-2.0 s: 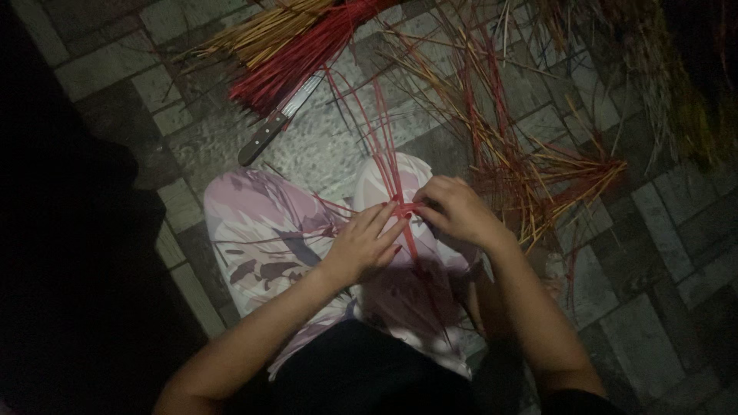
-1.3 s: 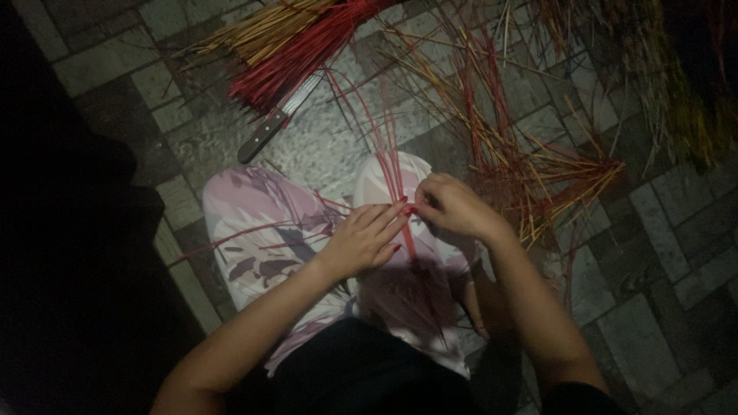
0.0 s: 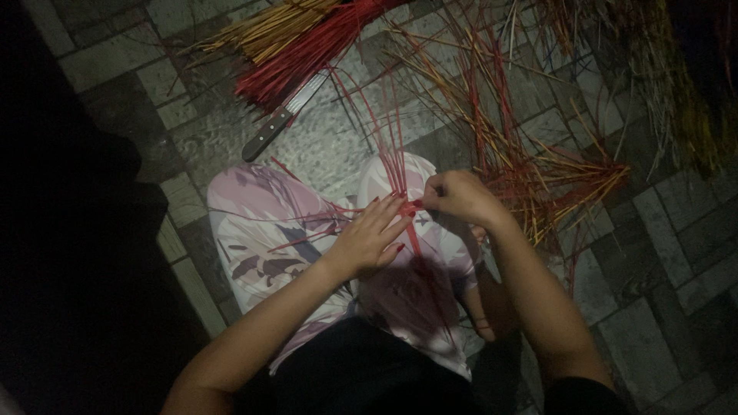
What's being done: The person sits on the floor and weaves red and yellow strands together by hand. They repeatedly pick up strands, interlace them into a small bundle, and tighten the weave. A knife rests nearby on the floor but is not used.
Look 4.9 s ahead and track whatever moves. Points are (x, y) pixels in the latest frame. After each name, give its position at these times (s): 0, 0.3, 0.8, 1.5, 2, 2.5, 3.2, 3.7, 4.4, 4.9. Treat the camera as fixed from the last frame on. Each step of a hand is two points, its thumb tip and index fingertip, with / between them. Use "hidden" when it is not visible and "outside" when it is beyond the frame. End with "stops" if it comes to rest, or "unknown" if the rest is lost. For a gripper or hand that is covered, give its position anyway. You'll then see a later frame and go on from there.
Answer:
right hand: (426, 203)/(431, 203) (425, 201)/(431, 202) (444, 211)/(441, 202) (432, 208)/(433, 198) (435, 210)/(435, 199) (435, 219)/(445, 223) (434, 216)/(428, 215) (437, 209)/(433, 210) (433, 207)/(431, 207) (420, 211)/(418, 201)

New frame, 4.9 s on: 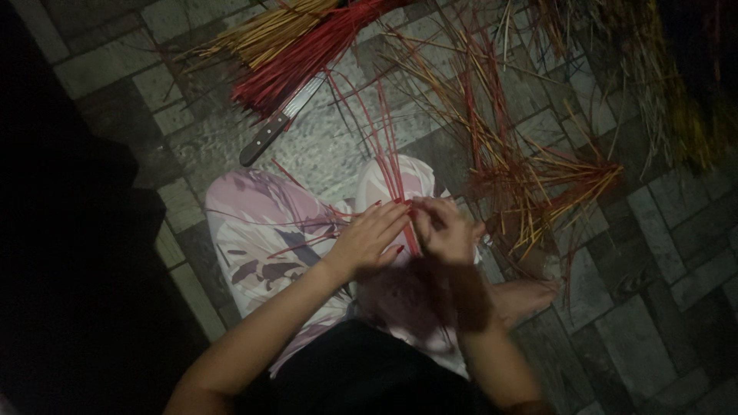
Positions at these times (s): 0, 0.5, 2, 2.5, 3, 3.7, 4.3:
left hand: (395, 250)/(405, 215) (396, 251)/(409, 222) (398, 247)/(407, 220) (396, 249)/(401, 216) (396, 248)/(401, 214) (397, 245)/(394, 204) (393, 245)/(392, 199)
right hand: (419, 214)/(418, 205) (419, 213)/(413, 201) (406, 212)/(406, 203) (414, 220)/(415, 213) (408, 228)/(404, 217) (405, 222)/(406, 213) (407, 227)/(400, 217)

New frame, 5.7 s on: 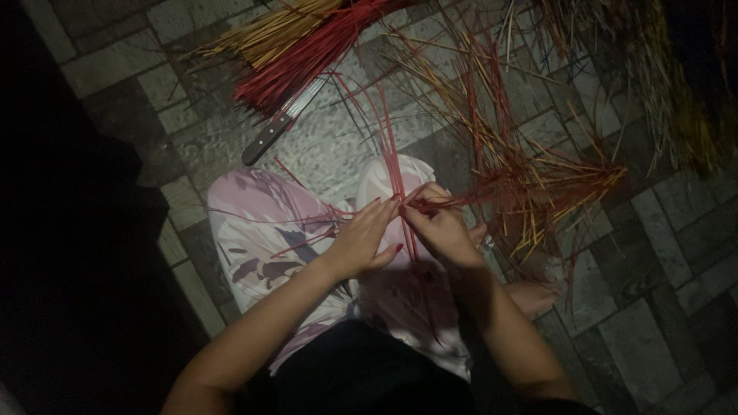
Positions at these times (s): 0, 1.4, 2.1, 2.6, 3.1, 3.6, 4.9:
left hand: (396, 246)/(392, 200) (359, 229)/(360, 226) (305, 204)/(230, 190) (330, 212)/(319, 204) (351, 217)/(355, 217) (348, 214)/(352, 211) (404, 215)/(413, 200)

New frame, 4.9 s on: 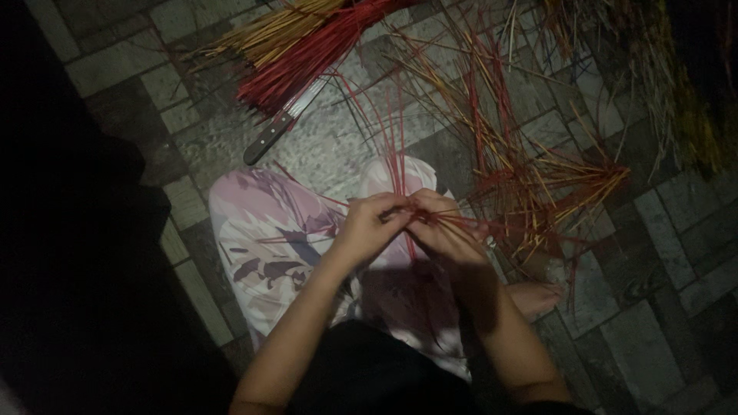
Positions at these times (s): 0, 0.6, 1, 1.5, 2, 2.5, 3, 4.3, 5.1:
woven cross of red strands: (402, 211) (402, 213) (402, 213) (402, 212) (402, 213) (404, 211) (409, 210) (449, 179) (427, 239)
left hand: (404, 216)/(413, 201) (390, 193)/(393, 184) (395, 190)/(392, 187) (394, 188)/(394, 182) (406, 179)/(402, 169) (406, 178)/(401, 174) (405, 199)/(404, 192) (442, 198)/(450, 156) (428, 256)/(437, 237)
right hand: (402, 217)/(403, 213) (406, 210)/(411, 213) (406, 213)/(415, 216) (404, 214)/(413, 214) (401, 214)/(412, 217) (402, 215)/(412, 214) (404, 213)/(411, 196) (460, 165)/(448, 153) (429, 266)/(421, 253)

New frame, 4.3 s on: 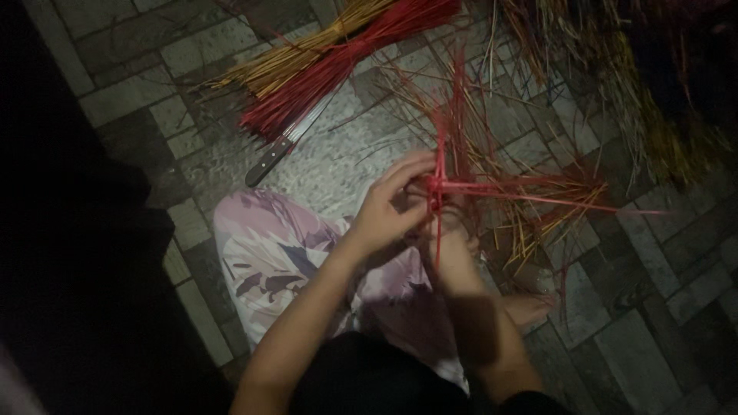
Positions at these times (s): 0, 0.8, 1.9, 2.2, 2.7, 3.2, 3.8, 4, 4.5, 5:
woven cross of red strands: (436, 188) (419, 245) (438, 274) (422, 252) (406, 214) (399, 210) (414, 214) (420, 219) (405, 219) (396, 195)
left hand: (430, 204)/(435, 165) (419, 259)/(427, 241) (463, 298)/(440, 282) (452, 248)/(439, 254) (425, 190)/(411, 201) (416, 182)/(400, 194) (415, 227)/(419, 202) (418, 229)/(429, 216) (406, 229)/(418, 220) (390, 203)/(400, 191)
right hand: (446, 175)/(434, 165) (422, 273)/(414, 261) (442, 308)/(437, 285) (448, 314)/(444, 289) (409, 254)/(401, 250) (399, 258)/(394, 254) (428, 249)/(421, 250) (440, 258)/(440, 263) (426, 269)/(426, 273) (415, 242)/(417, 250)

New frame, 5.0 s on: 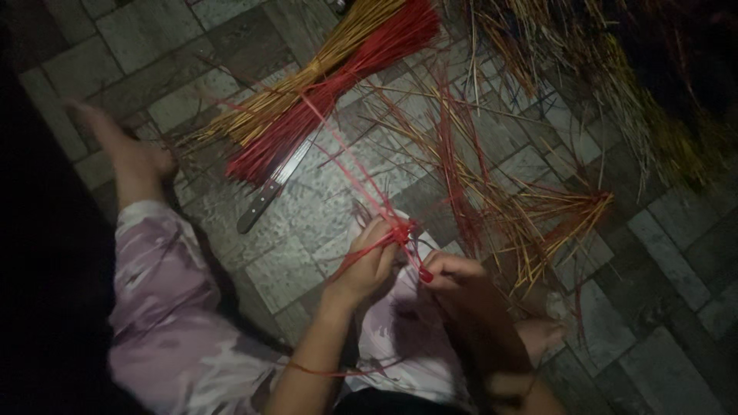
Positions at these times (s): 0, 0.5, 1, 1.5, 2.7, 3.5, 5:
woven cross of red strands: (401, 232) (396, 237) (406, 234) (398, 216) (396, 203) (371, 228) (352, 235)
left hand: (396, 240)/(405, 227) (397, 240)/(403, 232) (407, 241)/(410, 235) (399, 223)/(403, 207) (393, 194)/(398, 189) (335, 178)/(357, 186) (303, 185)/(325, 188)
right hand: (425, 280)/(428, 289) (416, 285)/(413, 291) (428, 225)/(426, 220) (417, 242)/(410, 239) (437, 240)/(425, 234) (439, 289)/(434, 257) (422, 280)/(414, 297)

